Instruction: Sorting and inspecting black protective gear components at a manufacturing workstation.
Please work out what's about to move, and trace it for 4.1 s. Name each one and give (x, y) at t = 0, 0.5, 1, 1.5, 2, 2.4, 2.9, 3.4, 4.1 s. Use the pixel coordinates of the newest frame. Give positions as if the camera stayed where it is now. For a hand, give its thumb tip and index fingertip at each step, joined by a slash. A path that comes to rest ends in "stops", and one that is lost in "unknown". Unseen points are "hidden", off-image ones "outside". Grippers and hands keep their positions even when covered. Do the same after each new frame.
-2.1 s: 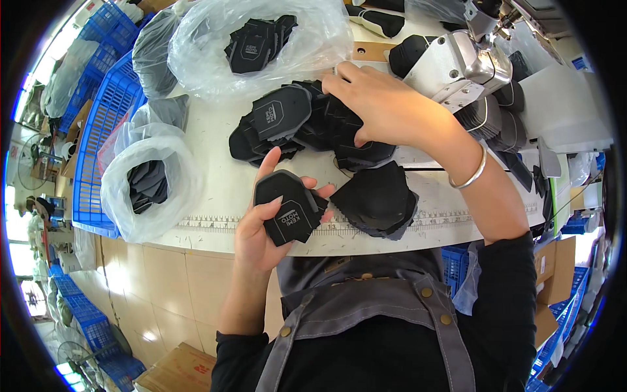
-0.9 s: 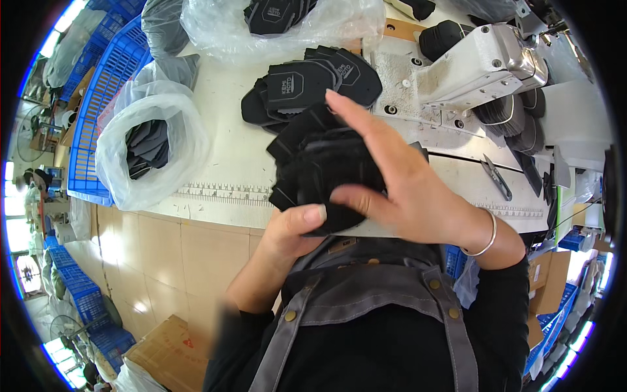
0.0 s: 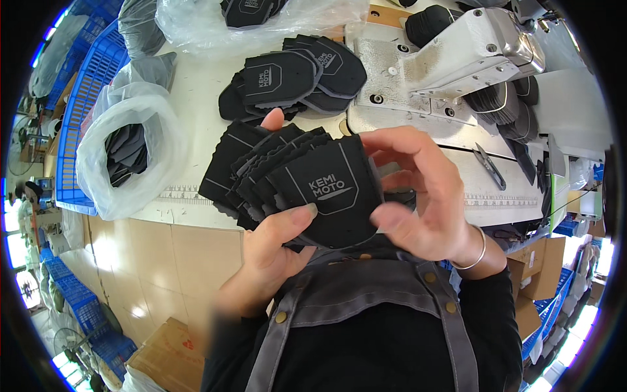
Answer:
bunch of black fabric pads: hidden (360, 181) (472, 131) (365, 251) (465, 131) (460, 152) (404, 157) (465, 146) (458, 127)
left hand: (313, 216)/(283, 114) (323, 222)/(296, 117) (319, 214)/(288, 113) (324, 213)/(281, 118) (309, 229)/(302, 113) (314, 228)/(295, 114) (322, 207)/(300, 123) (325, 222)/(303, 117) (305, 217)/(310, 117)
right hand: (378, 222)/(370, 133) (363, 205)/(375, 145) (471, 141)/(476, 128) (391, 245)/(392, 226) (481, 149)/(478, 112) (478, 152)/(462, 122) (421, 173)/(431, 144) (484, 153)/(470, 113) (476, 136)/(472, 108)

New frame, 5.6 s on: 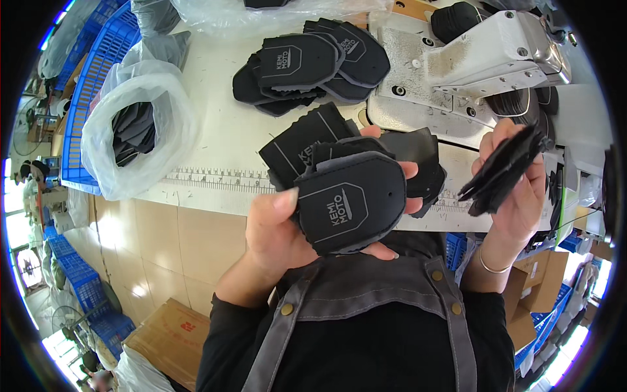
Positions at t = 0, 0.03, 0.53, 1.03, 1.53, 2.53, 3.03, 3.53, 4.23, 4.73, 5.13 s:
stack of black KEMIMOTO fabric pads: (338, 188) (338, 188) (346, 186) (338, 180) (322, 169) (333, 174) (318, 167) (325, 175) (351, 193) (344, 186) (344, 171)
bunch of black fabric pads: (503, 169) (503, 172) (437, 256) (392, 222) (420, 239) (454, 232) (408, 201) (492, 149) (435, 260) (406, 244) (408, 229)
left hand: (294, 188)/(372, 126) (289, 182)/(374, 126) (287, 160)/(374, 130) (298, 176)/(364, 141) (268, 160)/(351, 115) (350, 219)/(329, 112) (363, 204)/(325, 112) (304, 190)/(330, 107) (265, 148)/(355, 133) (303, 170)/(367, 164) (321, 162)/(367, 154)
right hand: (519, 164)/(506, 130) (520, 169)/(505, 136) (434, 249)/(441, 240) (425, 205)/(404, 194) (436, 230)/(446, 215) (466, 231)/(459, 188) (424, 206)/(427, 169) (518, 183)/(501, 130) (444, 250)/(448, 238) (433, 237)/(409, 225) (443, 229)/(432, 214)

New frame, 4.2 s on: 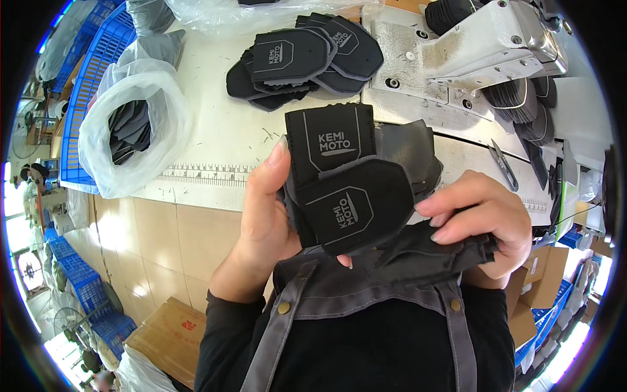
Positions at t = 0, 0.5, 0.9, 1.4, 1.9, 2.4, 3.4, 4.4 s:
stack of black KEMIMOTO fabric pads: (343, 186) (337, 180) (337, 165) (334, 172) (334, 166) (340, 172) (333, 174) (334, 172)
bunch of black fabric pads: (431, 255) (401, 238) (403, 223) (522, 206) (531, 179) (512, 216) (502, 153) (496, 156)
left hand: (255, 143)/(347, 126) (294, 164)/(360, 157) (312, 156)/(360, 147) (302, 169)/(361, 138) (301, 163)/(359, 131) (325, 187)/(361, 152) (300, 160)/(357, 130) (269, 140)/(353, 123)
right hand: (440, 244)/(444, 232) (429, 231)/(404, 218) (440, 223)/(427, 207) (535, 161)/(504, 161) (543, 170)/(518, 131) (530, 180)/(509, 182) (512, 167)/(492, 110) (511, 172)/(488, 116)

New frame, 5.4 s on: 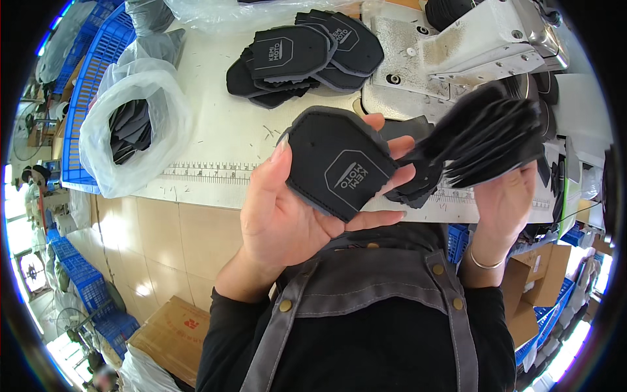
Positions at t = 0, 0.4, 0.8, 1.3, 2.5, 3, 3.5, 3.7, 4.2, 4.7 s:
stack of black KEMIMOTO fabric pads: (338, 163) (339, 166) (339, 166) (351, 169) (274, 72) hidden hidden hidden hidden hidden
pile of black KEMIMOTO fabric pads: (304, 55) (304, 55) (304, 55) (304, 55) hidden (299, 58) (283, 76) (289, 91) (297, 133) (305, 105)
bunch of black fabric pads: (485, 135) (509, 131) (508, 134) hidden hidden hidden hidden hidden hidden hidden
left hand: (271, 128)/(365, 115) (269, 125)/(371, 122) (269, 123)/(370, 121) (376, 216)/(378, 155) (283, 94)/(243, 55) (245, 61)/(231, 51) (289, 82)/(249, 34) (292, 102)/(251, 36) (323, 164)/(234, 70) (293, 229)/(249, 80)
right hand: (510, 165)/(505, 114) (533, 177)/(528, 122) (534, 171)/(528, 109) (389, 168)/(373, 118) (282, 72)/(262, 39) (342, 41)/(347, 22) (304, 85)/(276, 31) (310, 104)/(275, 43) (322, 150)/(271, 76) (318, 154)/(291, 104)

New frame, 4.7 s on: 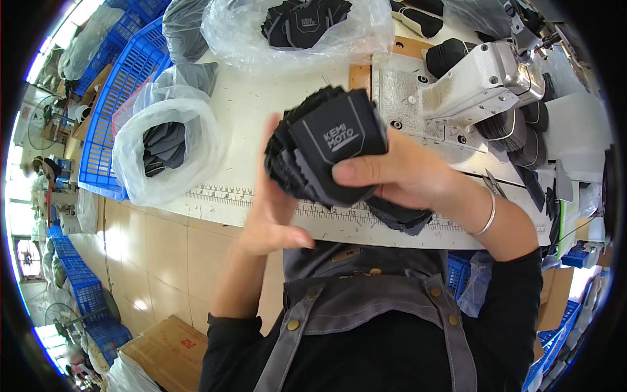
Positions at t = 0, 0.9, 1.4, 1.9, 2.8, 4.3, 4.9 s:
pile of black KEMIMOTO fabric pads: (326, 147) (340, 191) (339, 205) (336, 197) (341, 204) (330, 194) (329, 195)
bunch of black fabric pads: hidden hidden hidden hidden hidden (367, 227) (490, 156)
left hand: (313, 242)/(280, 122) (323, 217)/(345, 161) (320, 278)/(344, 143) (318, 227)/(327, 145) (355, 260)/(316, 154) (334, 244)/(347, 185) (329, 233)/(332, 164)
right hand: (336, 184)/(314, 145) (356, 224)/(350, 163) (359, 245)/(338, 180) (368, 226)/(382, 147) (376, 239)/(379, 183) (391, 214)/(402, 203) (498, 163)/(478, 129)

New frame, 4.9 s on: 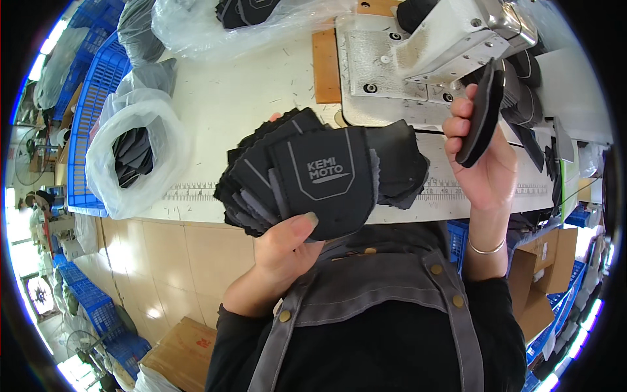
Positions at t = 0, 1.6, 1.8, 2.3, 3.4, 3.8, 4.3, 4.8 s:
bunch of black fabric pads: (482, 113) (382, 196) (413, 148) (469, 154) (451, 140) (394, 153) (465, 121) (454, 140)
left hand: (302, 220)/(301, 141) (319, 220)/(313, 160) (326, 211)/(316, 143) (320, 215)/(315, 139) (310, 214)/(309, 125) (330, 209)/(320, 146) (293, 216)/(334, 136) (301, 216)/(329, 136)
right hand: (493, 121)/(465, 84) (410, 186)/(404, 150) (435, 152)/(436, 116) (485, 146)/(465, 119) (475, 135)/(441, 105) (417, 156)/(425, 118) (496, 131)/(469, 99) (490, 143)/(455, 110)

